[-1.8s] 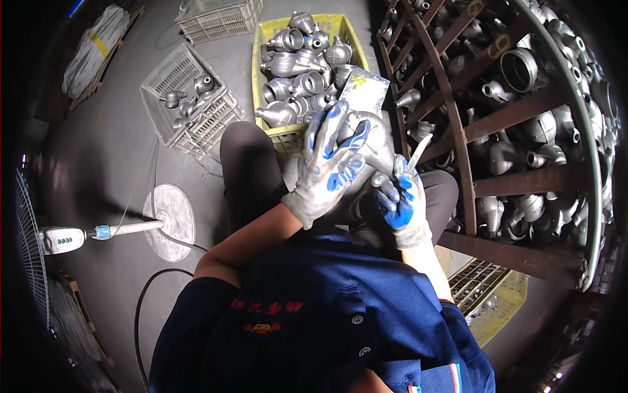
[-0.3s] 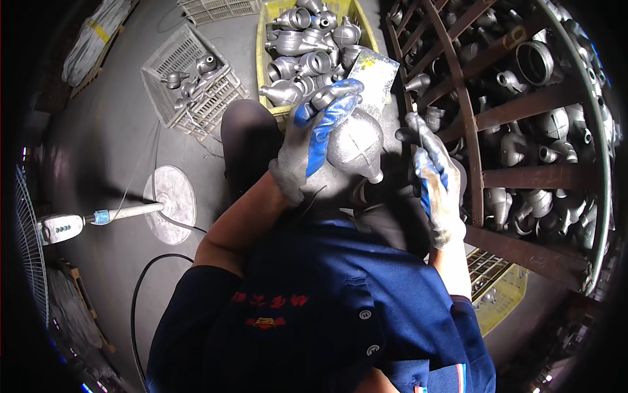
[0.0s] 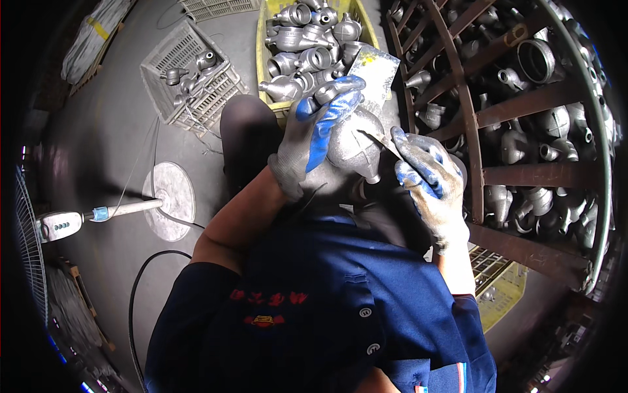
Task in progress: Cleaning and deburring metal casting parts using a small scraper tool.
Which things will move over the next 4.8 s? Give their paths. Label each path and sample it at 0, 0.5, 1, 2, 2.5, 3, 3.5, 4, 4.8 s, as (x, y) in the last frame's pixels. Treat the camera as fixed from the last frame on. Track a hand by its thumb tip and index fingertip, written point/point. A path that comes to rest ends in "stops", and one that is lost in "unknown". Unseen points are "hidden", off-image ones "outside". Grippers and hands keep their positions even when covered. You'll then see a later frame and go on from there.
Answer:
left hand: (370, 160)/(362, 101) (338, 102)/(358, 87) (335, 101)/(355, 90) (365, 128)/(365, 100) (363, 120)/(362, 96) (366, 114)/(363, 90) (366, 115)/(362, 90) (362, 113)/(361, 91) (366, 168)/(376, 110)
right hand: (401, 173)/(400, 143) (400, 174)/(398, 150) (403, 178)/(401, 151) (409, 185)/(408, 163) (407, 187)/(406, 165) (407, 181)/(406, 162) (406, 184)/(406, 161) (406, 188)/(406, 166) (379, 196)/(372, 170)

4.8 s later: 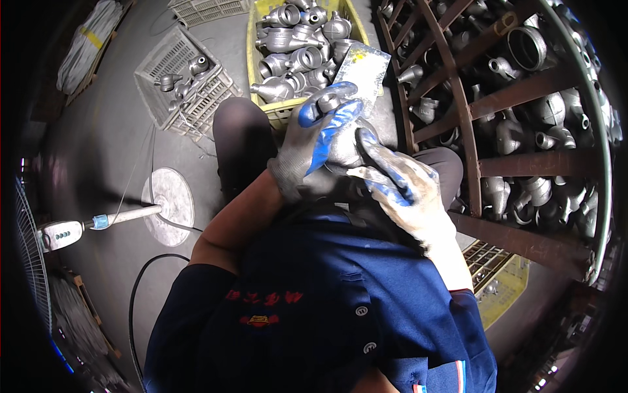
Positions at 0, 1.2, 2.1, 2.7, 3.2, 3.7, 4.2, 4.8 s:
small metal scraper blade: hidden hidden (392, 157) (405, 146) (405, 143) (416, 140) (417, 138) (420, 121)
silver metal casting with spout: (348, 145) (348, 144) (349, 134) (352, 133) (352, 133) (354, 131) (358, 130) (359, 120)
left hand: (357, 164)/(365, 105) (360, 163)/(359, 103) (348, 112)/(352, 98) (337, 94)/(342, 81) (338, 99)/(339, 86) (333, 102)/(339, 90) (346, 114)/(348, 84) (329, 97)/(341, 93)
right hand: (372, 192)/(363, 167) (380, 181)/(378, 160) (371, 174)/(367, 168) (374, 163)/(370, 172) (377, 162)/(373, 166) (385, 157)/(381, 149) (386, 155)/(382, 148) (388, 135)/(394, 108)

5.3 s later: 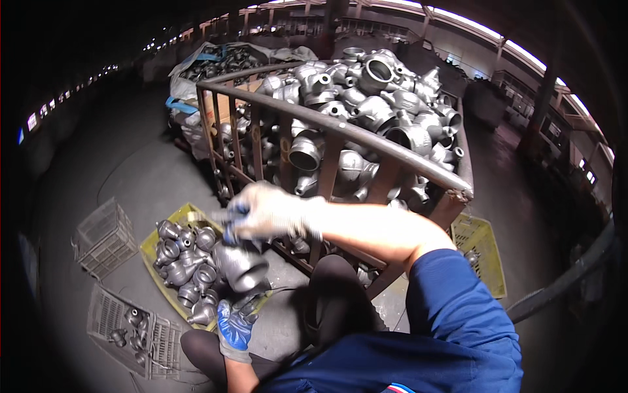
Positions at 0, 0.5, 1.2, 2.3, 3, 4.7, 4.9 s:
small metal scraper blade: (204, 216) (414, 33) (236, 91) (503, 134) hidden (251, 262) (247, 242)
silver metal casting with spout: (240, 263) (369, 29) (384, 35) hidden hidden hidden hidden
silver metal casting with spout: (202, 312) (202, 312) (202, 312) (202, 312) (211, 311) (215, 299) (234, 299)
left hand: (220, 301)/(236, 293) (228, 306)/(239, 297) (231, 302)/(238, 296) (236, 304)/(242, 299) (184, 274)/(187, 269) (217, 327)/(197, 309) (233, 332)/(218, 316)
right hand: (234, 237)/(236, 224) (389, 33)/(384, 35) (242, 109)/(239, 112) (488, 140)/(486, 132) (352, 248)/(344, 234) (246, 269)/(240, 274) (252, 269)/(246, 270)

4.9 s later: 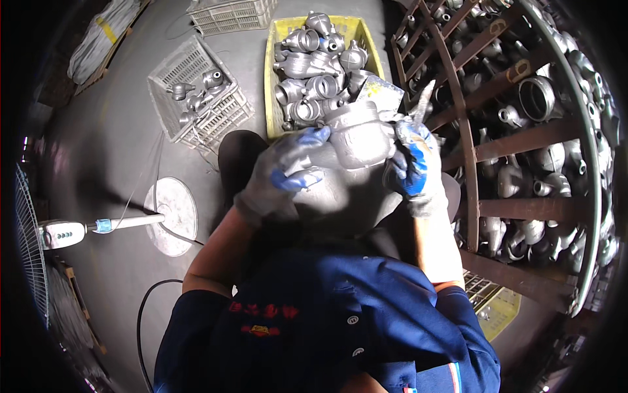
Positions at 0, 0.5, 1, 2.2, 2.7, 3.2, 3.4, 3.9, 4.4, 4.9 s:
small metal scraper blade: (424, 101) (431, 127) (413, 146) (383, 170) (382, 173) (382, 174) (389, 179) (420, 156) (393, 161) (431, 154)
silver metal casting with spout: (355, 138) (379, 162) (354, 159) (352, 171) (351, 172) (351, 172) (348, 172) (356, 177) (356, 185) (356, 168)
left hand: (317, 169)/(319, 139) (332, 134)/(351, 113) (372, 170)/(384, 146) (316, 153)/(352, 145) (318, 154)/(351, 146) (314, 156)/(350, 147) (309, 151)/(351, 146) (321, 156)/(365, 150) (338, 166)/(368, 157) (313, 156)/(361, 149)
right hand: (401, 129)/(392, 123) (426, 144)/(411, 143) (397, 167)/(389, 158) (398, 206)/(397, 185) (398, 203)/(395, 182) (400, 204)/(395, 181) (406, 208)/(396, 182) (394, 187)/(411, 146) (372, 184)/(374, 154) (409, 173)/(401, 159)

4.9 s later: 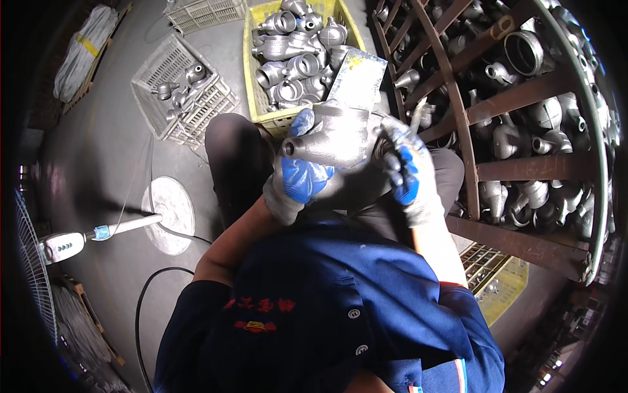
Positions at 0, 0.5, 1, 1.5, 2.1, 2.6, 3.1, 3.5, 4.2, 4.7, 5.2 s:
small metal scraper blade: (417, 116) (407, 108) (409, 102) (376, 149) (378, 163) (369, 154) (368, 153) (374, 153) (388, 143) (397, 138) (400, 167)
silver metal casting with spout: (337, 137) (361, 138) (363, 153) (350, 133) (350, 136) (348, 137) (348, 136) (349, 135) (359, 138) (356, 142) (362, 135)
left hand: (288, 128)/(339, 116) (337, 142)/(337, 111) (352, 177)/(367, 152) (345, 178)/(347, 142) (335, 186)/(338, 143) (341, 179)/(341, 133) (344, 188)/(350, 161) (344, 184)/(346, 145) (346, 180)/(350, 159) (347, 178)/(350, 155) (360, 164)/(364, 132)
right hand: (396, 138)/(386, 125) (395, 123)/(386, 117) (389, 117)/(383, 106) (393, 181)/(390, 154) (393, 187)/(386, 161) (391, 182)/(386, 162) (393, 186)/(386, 162) (392, 181)/(388, 161) (364, 151)/(395, 115) (380, 148)/(382, 126) (372, 169)/(393, 142)

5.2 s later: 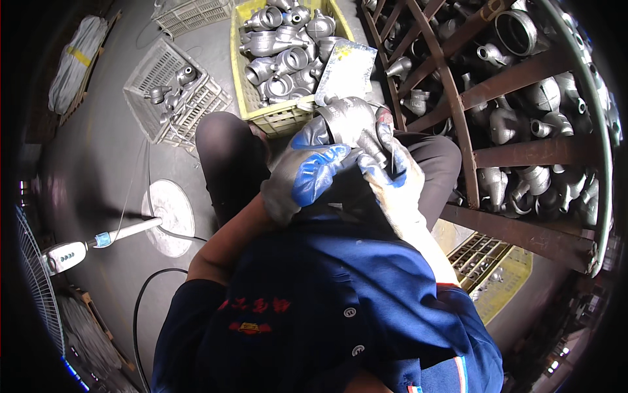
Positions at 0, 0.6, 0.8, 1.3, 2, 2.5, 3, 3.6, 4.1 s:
small metal scraper blade: (394, 157) (402, 148) (398, 148) (406, 136) (421, 114) (408, 122) (414, 115) (414, 113) (409, 105)
silver metal casting with spout: (351, 126) (346, 141) (348, 145) (348, 140) (350, 133) (345, 133) (345, 126) (340, 118) (349, 113)
left hand: (350, 155)/(353, 123) (348, 173)/(339, 118) (357, 178)/(352, 119) (347, 166)/(353, 142) (313, 126)/(333, 109) (302, 119)/(320, 106) (320, 142)/(319, 116) (298, 106)/(323, 95) (324, 129)/(318, 81)
right hand: (364, 160)/(385, 131) (377, 154)/(388, 133) (373, 157)/(383, 135) (379, 153)/(385, 129) (405, 133)/(392, 131) (393, 138)/(382, 147) (389, 138)/(382, 127) (387, 135)/(382, 117) (400, 122)/(395, 131)

